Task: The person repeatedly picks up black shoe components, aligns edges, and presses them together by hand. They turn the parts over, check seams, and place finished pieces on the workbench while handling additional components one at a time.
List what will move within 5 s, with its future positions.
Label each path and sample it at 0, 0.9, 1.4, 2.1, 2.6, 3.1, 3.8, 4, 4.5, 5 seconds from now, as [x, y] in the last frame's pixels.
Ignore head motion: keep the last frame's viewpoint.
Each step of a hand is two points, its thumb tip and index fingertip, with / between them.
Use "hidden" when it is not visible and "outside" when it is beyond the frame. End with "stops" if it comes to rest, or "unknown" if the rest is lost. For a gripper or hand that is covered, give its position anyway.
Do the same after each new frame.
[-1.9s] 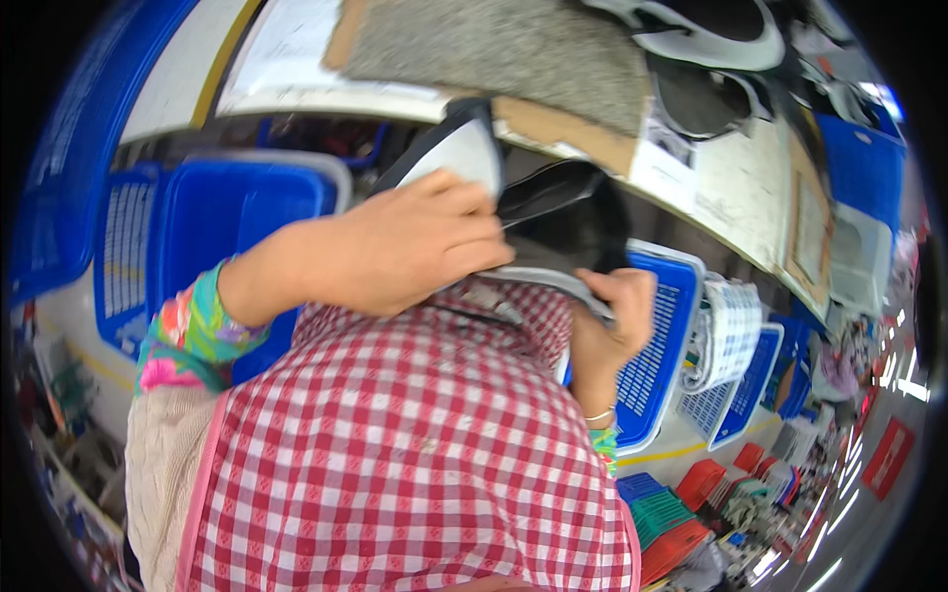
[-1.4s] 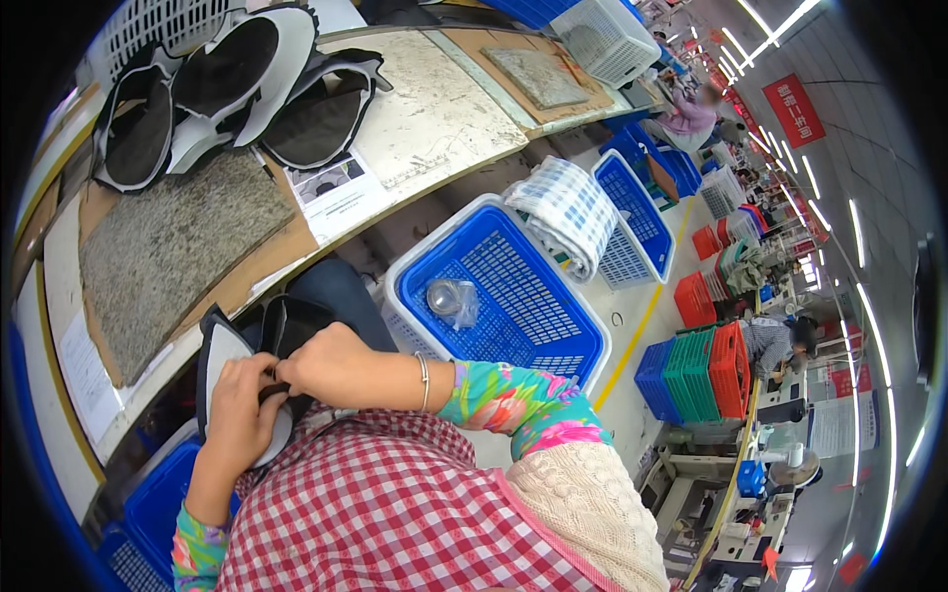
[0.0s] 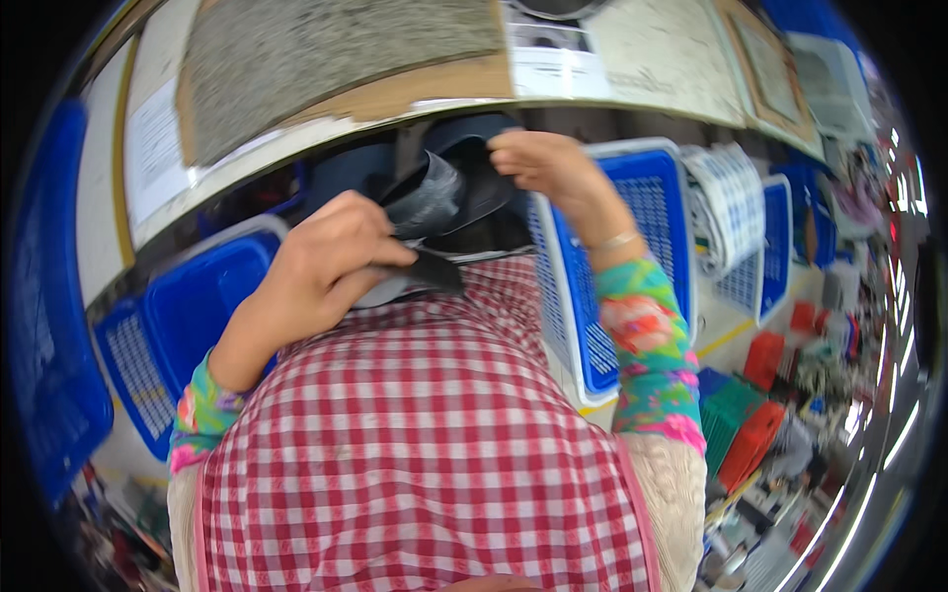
black and gray shoe upper: [437, 222] [388, 224] [388, 215] [411, 214] [400, 228] [398, 232] [399, 233] [397, 217] stops
small dark gray foam pad: [430, 195] [383, 189] [377, 185] [401, 196] [402, 193] [402, 191] [425, 161] [431, 152] [429, 152] [428, 159]
left hand: [381, 267]/[400, 256] [373, 257]/[390, 233] [345, 194]/[357, 169] [378, 193]/[389, 193] [384, 207]/[395, 196] [388, 209]/[400, 198] [408, 220]/[410, 209] [377, 215]/[378, 206] [396, 222]/[404, 205] [410, 222]/[416, 206]
right hand: [510, 135]/[492, 141] [421, 214]/[409, 198] [420, 220]/[414, 197] [429, 227]/[430, 216] [425, 207]/[432, 188] [422, 196]/[434, 178] [426, 197]/[437, 170] [439, 190]/[461, 156] [444, 202]/[466, 175] [444, 203]/[468, 183]

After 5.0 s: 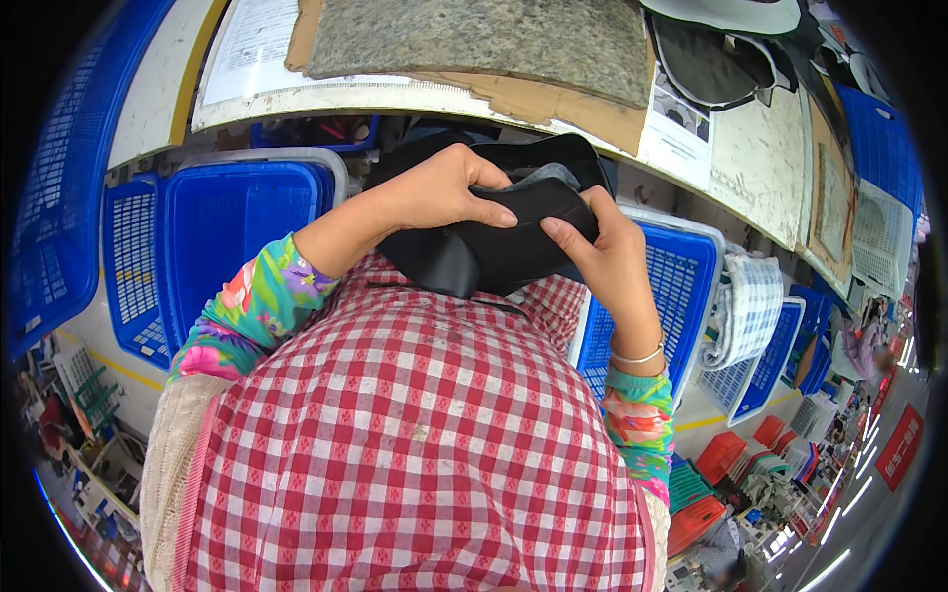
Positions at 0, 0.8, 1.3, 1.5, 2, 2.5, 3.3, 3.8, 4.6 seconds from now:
black and gray shoe upper: [501, 215] [495, 212] [490, 215] [494, 215] [491, 215] [490, 215] [494, 216] [479, 219] [499, 214]
left hand: [509, 227]/[515, 212] [523, 180]/[535, 177] [529, 178]/[536, 181] [530, 175]/[529, 182] [508, 228]/[503, 218] [507, 222]/[514, 211] [504, 216]/[507, 203] [535, 238]/[530, 211] [535, 265]/[532, 254]
right hand: [547, 223]/[573, 214] [555, 219]/[578, 216] [549, 226]/[568, 219] [547, 226]/[567, 223] [553, 228]/[572, 229] [552, 218]/[581, 202] [558, 216]/[574, 192] [561, 209]/[565, 200] [566, 257]/[570, 256]

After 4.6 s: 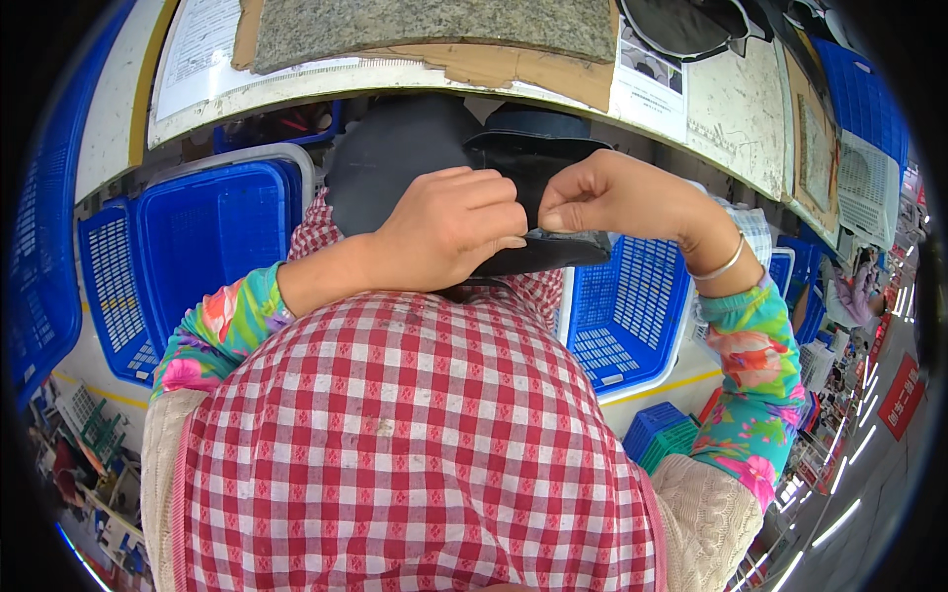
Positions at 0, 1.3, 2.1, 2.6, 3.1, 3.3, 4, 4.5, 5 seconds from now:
black and gray shoe upper: [467, 192] [492, 183] outside [415, 3] [430, 112] [465, 176] [514, 210] [506, 216] [511, 239]
left hand: [511, 242]/[506, 232] [520, 253]/[519, 245] outside outside [328, 24]/[360, 18] [366, 72]/[399, 68] [467, 84]/[478, 86] [465, 96]/[494, 105] [484, 130]/[490, 158]
right hand: [544, 231]/[547, 229] [567, 253]/[549, 249] outside [413, 39]/[454, 8] [395, 27]/[426, 10] [426, 70]/[437, 58] [503, 112]/[537, 97] [548, 122]/[547, 136] [596, 188]/[568, 170]

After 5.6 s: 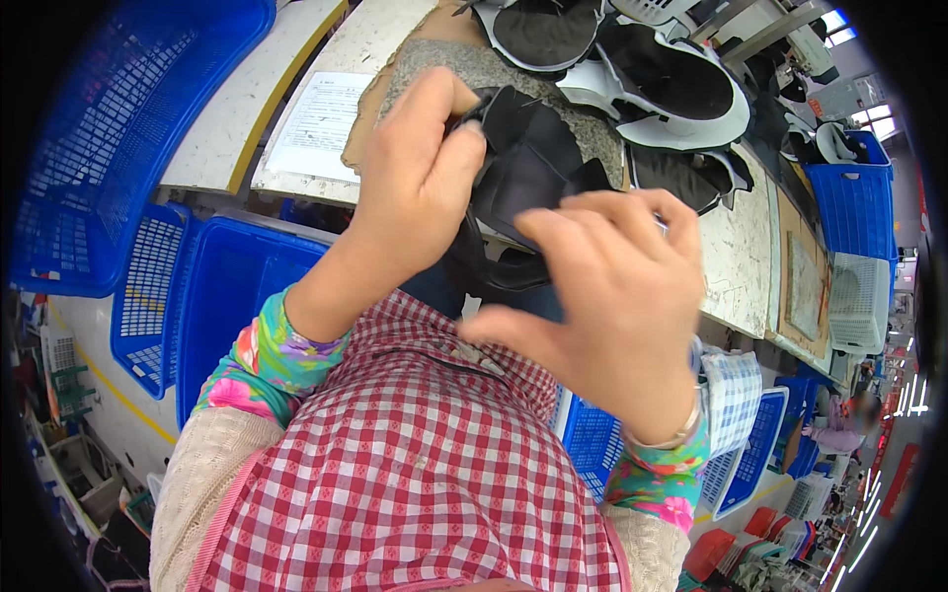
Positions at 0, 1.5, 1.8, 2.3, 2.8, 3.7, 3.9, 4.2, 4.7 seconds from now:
black and gray shoe upper: [521, 185] [480, 305] [463, 291] [468, 299] [469, 294] [462, 303] [461, 303] [467, 292] [460, 293]
small dark gray foam pad: hidden [543, 278] [513, 269] [488, 280] [480, 272] hidden hidden hidden [502, 321]
left hand: [472, 129]/[464, 130] [513, 287]/[515, 282] [530, 262]/[514, 267] [490, 256]/[480, 267] [487, 243]/[481, 257] [495, 255]/[487, 270] [485, 242]/[478, 263] [467, 307]/[471, 285] [465, 316]/[472, 307]
right hand: [485, 339]/[547, 239] [531, 313]/[546, 308] [520, 300]/[537, 287] [509, 324]/[513, 314] [510, 346]/[506, 332] [493, 300]/[479, 275] [491, 295]/[486, 277] [500, 297]/[498, 284] [482, 305]/[478, 310]

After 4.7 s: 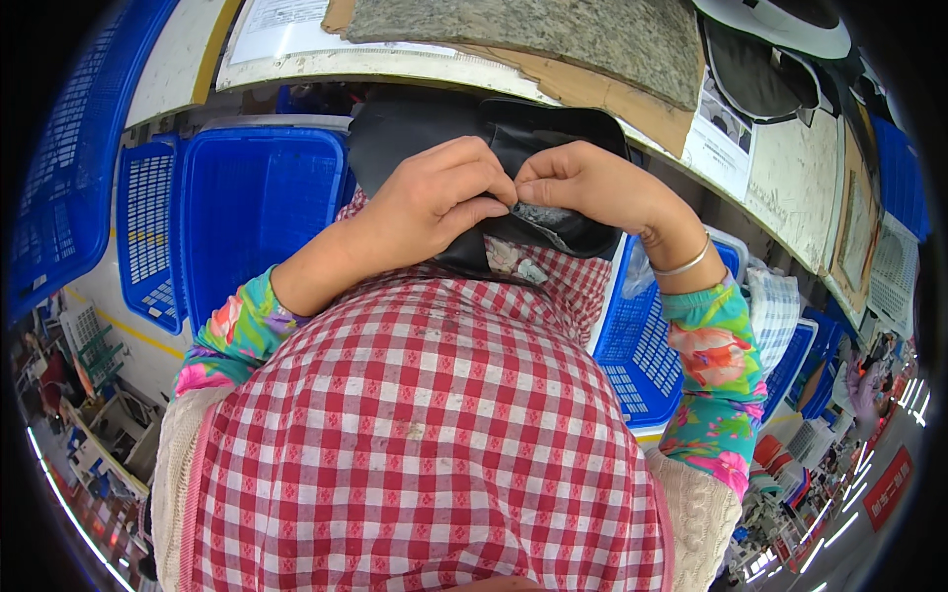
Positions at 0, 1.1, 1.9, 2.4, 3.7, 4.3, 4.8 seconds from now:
black and gray shoe upper: [489, 178] [490, 180] [494, 188] [474, 195] stops
small dark gray foam pad: [545, 216] hidden [504, 228] hidden hidden [491, 236] [670, 228]
left hand: [497, 209]/[506, 199] [452, 222]/[452, 218] [461, 211]/[484, 197] [434, 243]/[445, 233] [447, 223]/[457, 214] [445, 243]/[458, 229] [440, 228]/[461, 217]
right hand: [519, 194]/[514, 198] [498, 193]/[504, 191] [487, 203]/[486, 203] [460, 237]/[471, 232] [469, 222]/[476, 222] [489, 221]/[502, 230] [687, 208]/[688, 194]

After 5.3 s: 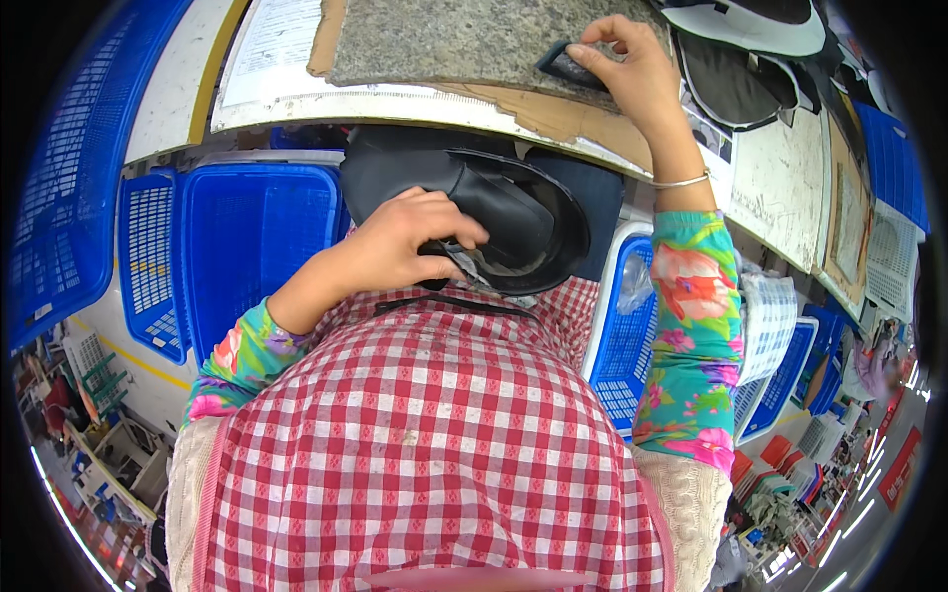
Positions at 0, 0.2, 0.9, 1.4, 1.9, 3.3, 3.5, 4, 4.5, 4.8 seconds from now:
black and gray shoe upper: [471, 207] [458, 204] [458, 204] [480, 211] [475, 217] [487, 209] [485, 208] [491, 211] [499, 212] [499, 221]
small dark gray foam pad: [578, 64] [541, 71] [459, 25] stops
left hand: [447, 253]/[469, 235] [461, 117]/[462, 103] [402, 41]/[400, 28] [433, 212]/[443, 201] [436, 255]/[445, 239] [503, 193]/[494, 204] [504, 207]/[502, 207] [513, 221]/[525, 208] [520, 211]/[538, 196] [511, 162]/[524, 164]
right hand: [571, 51]/[589, 36] [545, 58]/[564, 40] [508, 290]/[526, 246] [507, 300]/[504, 298] [505, 298]/[507, 294] [548, 251]/[555, 228] [550, 231]/[557, 197] [561, 215]/[582, 195] [564, 206]/[584, 183] [565, 211]/[580, 200]

